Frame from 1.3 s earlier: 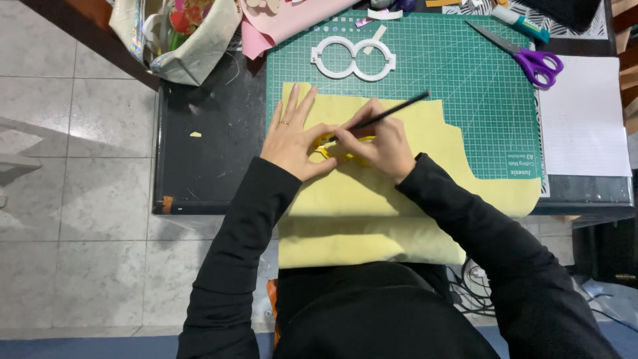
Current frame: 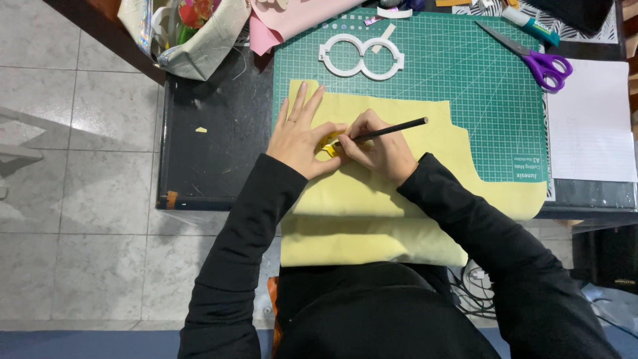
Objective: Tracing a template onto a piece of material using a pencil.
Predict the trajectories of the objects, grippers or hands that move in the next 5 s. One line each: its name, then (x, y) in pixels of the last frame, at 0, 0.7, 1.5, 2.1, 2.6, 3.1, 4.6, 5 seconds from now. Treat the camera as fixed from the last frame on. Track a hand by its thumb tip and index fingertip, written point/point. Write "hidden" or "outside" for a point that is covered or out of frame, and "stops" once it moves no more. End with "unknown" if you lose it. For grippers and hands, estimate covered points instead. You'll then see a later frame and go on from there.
black pencil: (381, 132) (397, 104) (390, 121) (390, 131) (400, 164) (418, 130) (434, 142) (420, 142)
right hand: (343, 140)/(355, 135) (364, 132)/(375, 124) (349, 132)/(364, 126) (355, 133)/(366, 128) (365, 149)/(371, 152) (377, 136)/(389, 135) (389, 143)/(403, 142) (375, 146)/(390, 142)

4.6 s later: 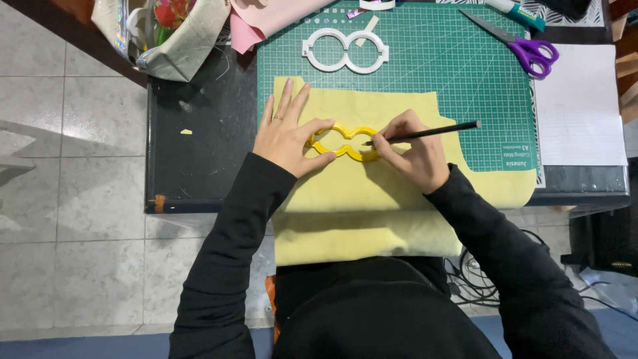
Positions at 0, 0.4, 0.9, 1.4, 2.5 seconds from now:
black pencil: (422, 134) (407, 135) (410, 104) (416, 97) (437, 24)
yellow glasses-shaped template: (347, 143) (346, 142) (346, 143) (347, 143) outside
left hand: (334, 156)/(329, 124) (334, 156)/(329, 123) (334, 157)/(329, 123) (334, 157)/(329, 123) (313, 182)/(292, 136)
right hand: (376, 138)/(390, 136) (363, 141)/(377, 137) (376, 136)/(387, 128) (385, 133)/(393, 125) (413, 57)/(412, 38)

